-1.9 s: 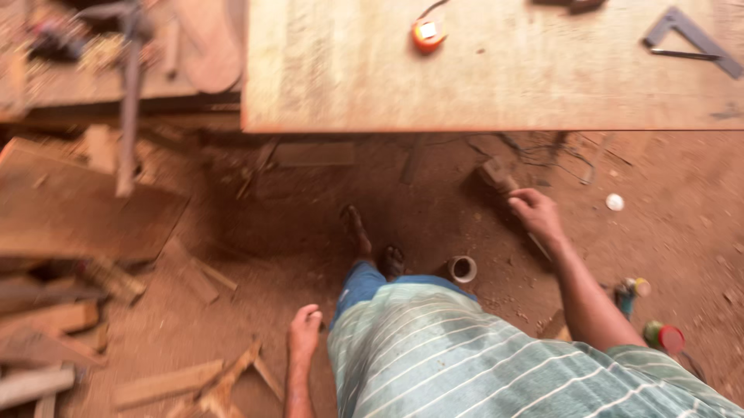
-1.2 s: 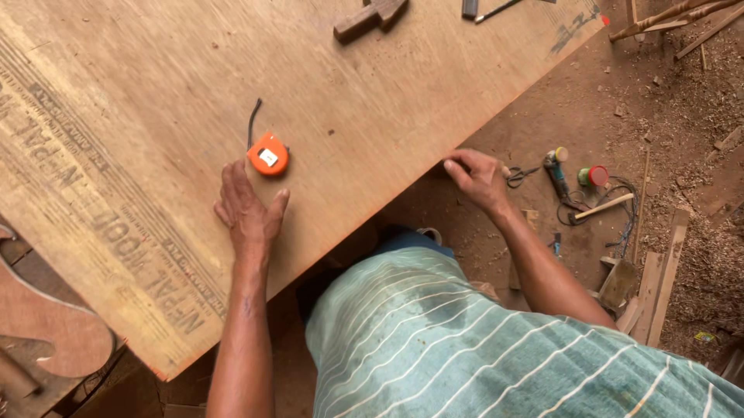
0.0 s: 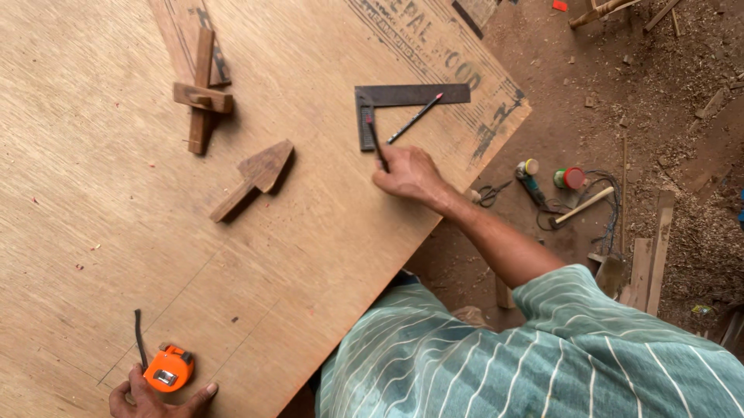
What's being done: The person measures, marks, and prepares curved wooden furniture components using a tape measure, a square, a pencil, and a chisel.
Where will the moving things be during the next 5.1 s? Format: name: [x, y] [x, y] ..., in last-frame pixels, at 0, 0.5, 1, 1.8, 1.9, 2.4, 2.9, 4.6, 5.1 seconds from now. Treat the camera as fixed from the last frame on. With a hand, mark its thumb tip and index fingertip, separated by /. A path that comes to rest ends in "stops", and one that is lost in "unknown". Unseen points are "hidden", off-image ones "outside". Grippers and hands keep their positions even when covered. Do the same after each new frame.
black metal try square: [395, 96] [395, 96] [401, 92] [241, 26] [216, 37] [473, 158] [500, 394] outside outside
black pencil with red tip and white end: [377, 144] [419, 103] [359, 98] [214, 83] [196, 92] [454, 179] [490, 385] hidden hidden
black pencil with red tip and white end: [415, 118] [418, 142] hidden hidden hidden hidden hidden hidden hidden
wooden marking gauge: [202, 96] [202, 96] [202, 96] [202, 96] [190, 104] [423, 165] [448, 380] outside outside
left hand: [208, 386]/[130, 366] [211, 387]/[127, 369] [209, 388]/[123, 373] [210, 387]/[125, 368] [211, 387]/[126, 369] [212, 383]/[121, 371] [193, 361]/[140, 354] unknown
right hand: [380, 165]/[385, 160] [419, 132]/[429, 142] [353, 125]/[380, 120] [226, 122]/[234, 97] [212, 120]/[212, 92] [435, 181]/[436, 170] [461, 374]/[472, 369] outside outside

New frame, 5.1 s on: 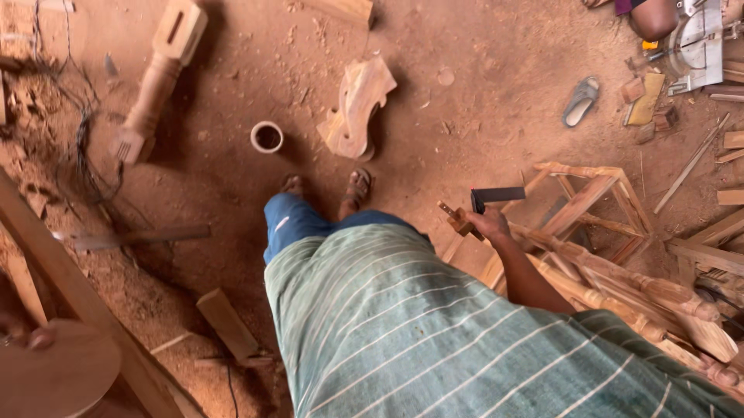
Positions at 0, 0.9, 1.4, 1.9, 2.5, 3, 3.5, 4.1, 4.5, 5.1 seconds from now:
black metal try square: [492, 195] [545, 57] outside outside outside outside outside stops
wooden marking gauge: [458, 219] [499, 71] outside outside outside outside outside outside outside outside
curved plywood template: [52, 366] outside outside outside outside outside outside outside stops
left hand: [9, 349]/outside outside outside outside outside outside outside outside outside outside
right hand: [465, 211]/[472, 220] [502, 68]/[502, 79] outside outside outside outside outside outside outside outside

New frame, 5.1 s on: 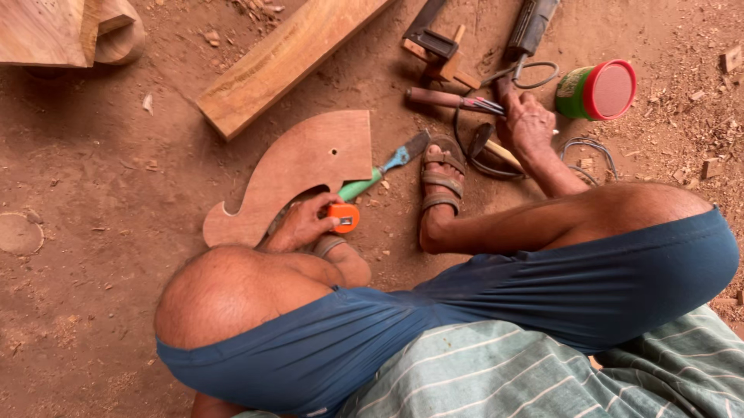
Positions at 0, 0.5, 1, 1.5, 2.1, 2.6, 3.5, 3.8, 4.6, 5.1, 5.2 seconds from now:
black metal try square: [425, 21] [425, 21] [425, 21] [425, 21] outside outside outside [111, 4] [117, 1] [118, 11] [112, 7]
black pencil with red tip and white end: [480, 103] [493, 106] [472, 114] [447, 84] [418, 50] [391, 62] [309, 99] [253, 116] [296, 67] [303, 70] [302, 71]
black pencil with red tip and white end: [479, 109] [476, 123] [472, 137] [463, 146] stops
curved plywood template: [285, 174] [306, 157] [247, 163] [232, 143] [208, 65] [233, 37] [185, 72] [216, 48] [210, 61] [220, 59] [219, 60]
dark reddish wooden rod: [451, 101] [466, 104] stops
left hand: [326, 210]/[317, 189] [289, 188]/[261, 163] [222, 192]/[211, 175] [227, 143]/[225, 112] [172, 84]/[179, 54] [228, 55]/[220, 28] [209, 94]/[148, 30] [227, 133]/[194, 53] [226, 130]/[207, 73] stops
right hand: [501, 112]/[509, 101] [493, 117]/[502, 112] [486, 124]/[486, 110] [495, 29]/[491, 29] [414, 46]/[430, 20] outside [247, 86]/[239, 82] [206, 99]/[215, 85] [233, 52]/[224, 33] [235, 58]/[225, 41] [234, 59]/[225, 41]

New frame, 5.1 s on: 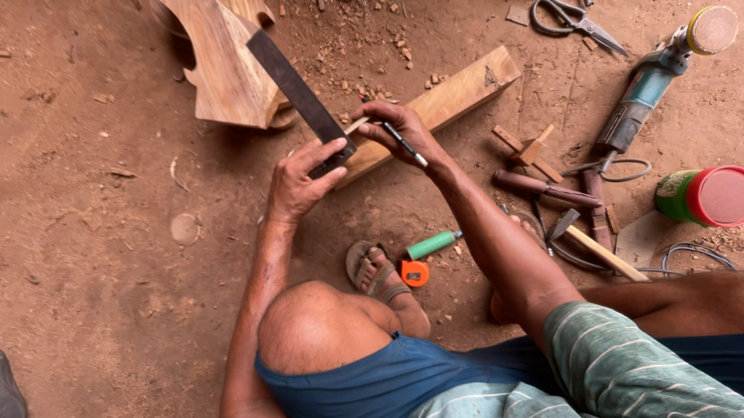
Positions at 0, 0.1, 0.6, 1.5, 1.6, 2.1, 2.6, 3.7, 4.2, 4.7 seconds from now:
black pencil with red tip and white end: [403, 143] [403, 143] [404, 144] [403, 141] [407, 135] [412, 155] [400, 161] [395, 157] [399, 160] [388, 155]
right hand: [359, 130]/[356, 120] [359, 131]/[356, 120] [359, 131]/[356, 119] [358, 130]/[355, 118] [365, 123]/[359, 107] [372, 142]/[365, 129] [361, 150]/[357, 137] [360, 144]/[355, 130] [363, 144]/[357, 131] [366, 143]/[365, 121]

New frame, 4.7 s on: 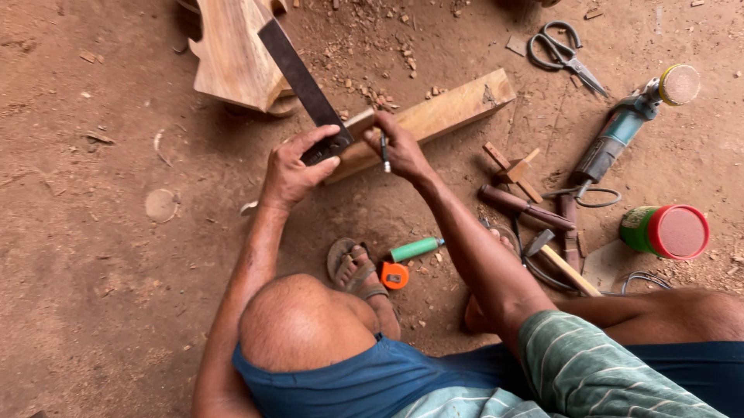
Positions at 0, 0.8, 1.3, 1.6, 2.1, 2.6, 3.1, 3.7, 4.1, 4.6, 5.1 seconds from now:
black metal try square: [307, 89] [315, 150] [361, 182] [351, 124] [415, 201] [352, 142] [419, 196] [413, 172] [420, 170] stops
black pencil with red tip and white end: [385, 151] [428, 128] [444, 128] [447, 128] [448, 138] [429, 171] [410, 183] [404, 189] [460, 173] [448, 211] [443, 216]
curved plywood template: [349, 128] [337, 156] [351, 149] [345, 162] [345, 211] [382, 237] [326, 205] [326, 217] [326, 210] [327, 209] [322, 201]
left hand: [335, 163]/[332, 128] [320, 175]/[307, 157] [324, 180]/[323, 173] [302, 139]/[304, 134] [375, 171]/[387, 159] [343, 179]/[331, 154] [392, 250]/[408, 240] [385, 219]/[388, 215] [390, 216]/[395, 212] stops
right hand: [365, 136]/[366, 115] [413, 131]/[426, 116] [427, 134]/[427, 127] [427, 134]/[424, 132] [426, 146]/[426, 143] [421, 183]/[424, 183] [422, 201]/[417, 208] [426, 199]/[422, 208] [451, 192]/[444, 198] [429, 202]/[429, 196] [432, 203]/[432, 194]

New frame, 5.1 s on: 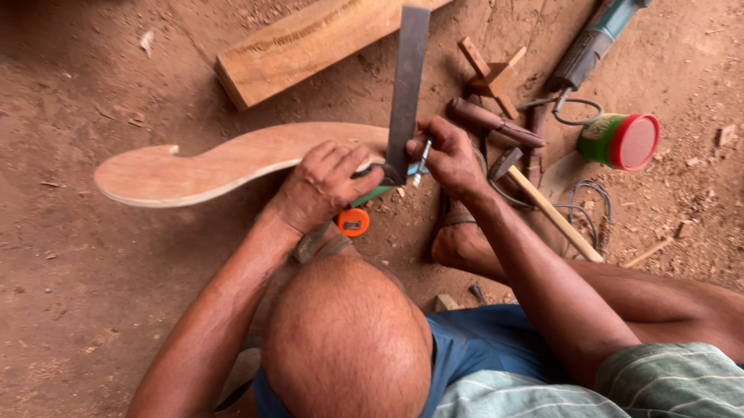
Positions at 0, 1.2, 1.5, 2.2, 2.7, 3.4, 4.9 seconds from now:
black metal try square: [406, 102] [411, 87] [410, 85] [411, 69] [411, 69] [410, 65] [406, 91]
black pencil with red tip and white end: [423, 160] [433, 161] [513, 108] [399, 67] [380, 89] [378, 81] [499, 23]
curved plywood template: [249, 157] [252, 151] [249, 150] [244, 143] [243, 140] [241, 142] [249, 164]
left hand: [359, 178]/[372, 169] [371, 169]/[373, 164] [373, 165]/[371, 163] [384, 169]/[371, 157] [389, 173]/[370, 158] [391, 172]/[368, 160] [368, 172]/[367, 167]
right hand: [410, 143]/[406, 128] [414, 137]/[409, 120] [470, 84]/[455, 76] [393, 130]/[397, 118] [381, 135]/[394, 123] [386, 115]/[395, 113] [477, 55]/[464, 57]

